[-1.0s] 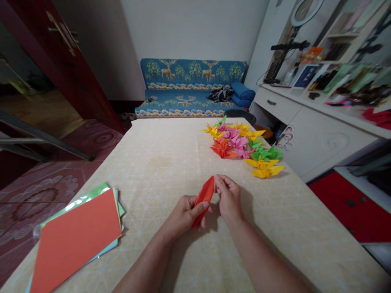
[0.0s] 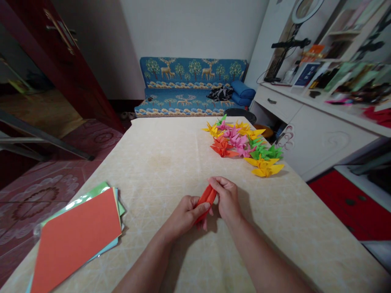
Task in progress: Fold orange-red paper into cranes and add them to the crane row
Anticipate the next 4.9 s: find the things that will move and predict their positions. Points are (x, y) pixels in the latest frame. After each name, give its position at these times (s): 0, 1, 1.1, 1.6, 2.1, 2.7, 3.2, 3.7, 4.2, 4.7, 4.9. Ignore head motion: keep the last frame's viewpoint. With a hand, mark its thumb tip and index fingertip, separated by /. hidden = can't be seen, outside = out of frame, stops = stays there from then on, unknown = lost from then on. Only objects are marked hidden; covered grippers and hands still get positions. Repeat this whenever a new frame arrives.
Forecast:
orange-red folded paper crane: (206, 200) (191, 188) (187, 190) (192, 188) (196, 190) (197, 190) (198, 196) (198, 196) (199, 197) (203, 196) (200, 191)
left hand: (211, 202)/(214, 216) (186, 182)/(184, 193) (182, 180)/(181, 188) (192, 185)/(190, 180) (194, 190)/(195, 179) (197, 190)/(196, 185) (198, 190)/(198, 193) (199, 191)/(195, 191) (198, 190)/(194, 181) (199, 193)/(202, 186) (198, 191)/(199, 185)
right hand: (210, 179)/(210, 185) (201, 188)/(204, 191) (195, 195)/(200, 198) (201, 185)/(202, 186) (201, 188)/(198, 181) (199, 189)/(195, 188) (200, 188)/(202, 194) (199, 188)/(204, 193) (200, 189)/(206, 184) (206, 185)/(204, 184) (204, 186)/(202, 183)

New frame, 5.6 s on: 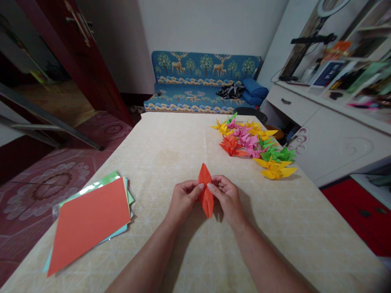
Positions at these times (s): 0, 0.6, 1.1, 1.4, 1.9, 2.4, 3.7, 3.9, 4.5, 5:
orange-red folded paper crane: (206, 191) (208, 197) (205, 190) (205, 190) (205, 190) (206, 191) (202, 203) (205, 192) (201, 191) (196, 196)
left hand: (206, 185)/(208, 187) (204, 186)/(206, 188) (203, 187)/(199, 178) (204, 187)/(204, 184) (205, 186)/(203, 185) (204, 185)/(203, 184) (204, 187)/(204, 194) (207, 187)/(206, 188) (200, 183)/(199, 184) (193, 177)/(198, 181)
right hand: (209, 185)/(209, 183) (214, 189)/(208, 188) (209, 186)/(209, 182) (210, 186)/(209, 186) (209, 186)/(207, 185) (211, 184)/(207, 183) (205, 187)/(207, 192) (213, 182)/(213, 187) (205, 188)/(207, 193) (201, 199)/(207, 209)

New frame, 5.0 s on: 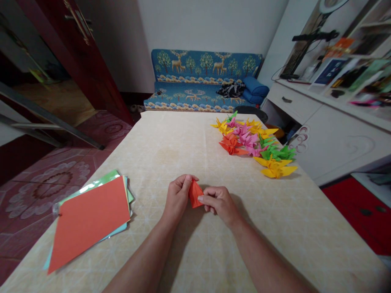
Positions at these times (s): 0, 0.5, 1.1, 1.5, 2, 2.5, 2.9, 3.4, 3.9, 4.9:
orange-red folded paper crane: (195, 195) (198, 186) (207, 183) stops
left hand: (193, 175)/(198, 180) (201, 182)/(200, 187) (205, 184)/(205, 182) (209, 189)/(206, 181) (205, 183)/(209, 181) (206, 185)/(202, 179) (207, 187)/(204, 184) (206, 187)/(209, 184) stops
right hand: (201, 198)/(207, 208) (200, 193)/(205, 205) (206, 184)/(207, 183) (207, 184)/(207, 184) (207, 186)/(213, 184) (212, 183)/(215, 179) (213, 185)/(215, 185) (212, 185)/(213, 182) (213, 186)/(212, 186) (210, 185)/(209, 184)

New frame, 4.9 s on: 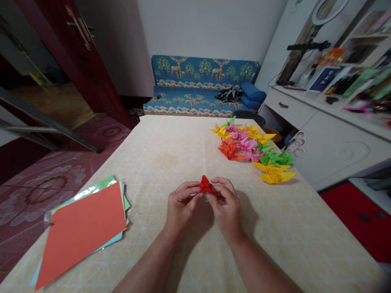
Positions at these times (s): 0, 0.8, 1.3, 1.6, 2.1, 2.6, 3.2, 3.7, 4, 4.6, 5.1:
orange-red folded paper crane: (206, 186) (208, 183) (209, 187) (208, 189) (208, 189) (206, 190) (206, 190) (203, 185) (203, 187) (206, 193) (209, 197)
left hand: (203, 194)/(207, 190) (205, 197)/(212, 186) (203, 196)/(208, 195) (205, 195)/(204, 194) (205, 196)/(206, 196) (205, 192)/(200, 182) (205, 189)/(206, 187) (204, 192)/(201, 191) (201, 191)/(201, 192) (204, 194)/(199, 188) (216, 206)/(210, 209)
right hand: (209, 192)/(208, 191) (211, 192)/(209, 190) (210, 192)/(207, 192) (210, 192)/(206, 191) (211, 190)/(208, 192) (207, 190)/(207, 197) (208, 188)/(211, 192) (210, 188)/(211, 190) (209, 189)/(208, 186) (208, 190)/(208, 187) (210, 191)/(217, 203)

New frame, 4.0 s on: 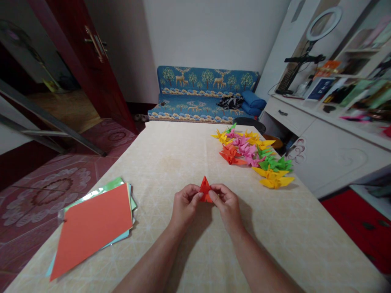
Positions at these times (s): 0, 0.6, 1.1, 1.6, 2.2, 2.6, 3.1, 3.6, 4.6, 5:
orange-red folded paper crane: (205, 190) (208, 195) (211, 199) (215, 206) (198, 186) (203, 186) (206, 191) (209, 192) (208, 192) (203, 193)
left hand: (204, 193)/(203, 195) (206, 196)/(201, 190) (217, 207)/(211, 211) (218, 213)/(214, 223) (205, 191)/(205, 195) (208, 194)/(207, 197) (207, 195)/(207, 204) (211, 198)/(210, 202) (208, 199)/(210, 198) (207, 192)/(207, 195)
right hand: (210, 191)/(209, 189) (210, 192)/(210, 189) (212, 193)/(218, 205) (215, 188)/(225, 204) (203, 196)/(205, 198) (209, 193)/(210, 202) (207, 194)/(209, 200) (215, 188)/(214, 190) (209, 198)/(204, 197) (209, 196)/(200, 196)

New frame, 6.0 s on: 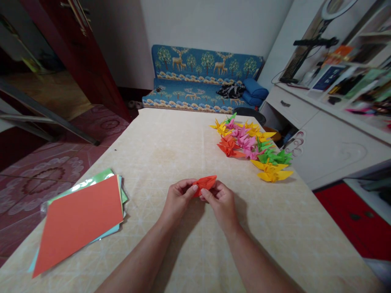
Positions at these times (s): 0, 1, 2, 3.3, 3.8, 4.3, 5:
orange-red folded paper crane: (204, 184) (208, 193) (200, 189) (203, 190) (201, 190) (202, 193) (204, 187)
left hand: (201, 186)/(201, 184) (201, 193)/(211, 184) (195, 184)/(194, 183) (203, 187)/(203, 191) (202, 187)/(199, 194) (203, 192)/(196, 190) (203, 187)/(201, 186)
right hand: (203, 189)/(205, 187) (210, 190)/(209, 194) (208, 192)/(202, 187) (207, 186)/(206, 190) (204, 190)/(206, 188) (204, 190)/(210, 187) (205, 188)/(209, 180)

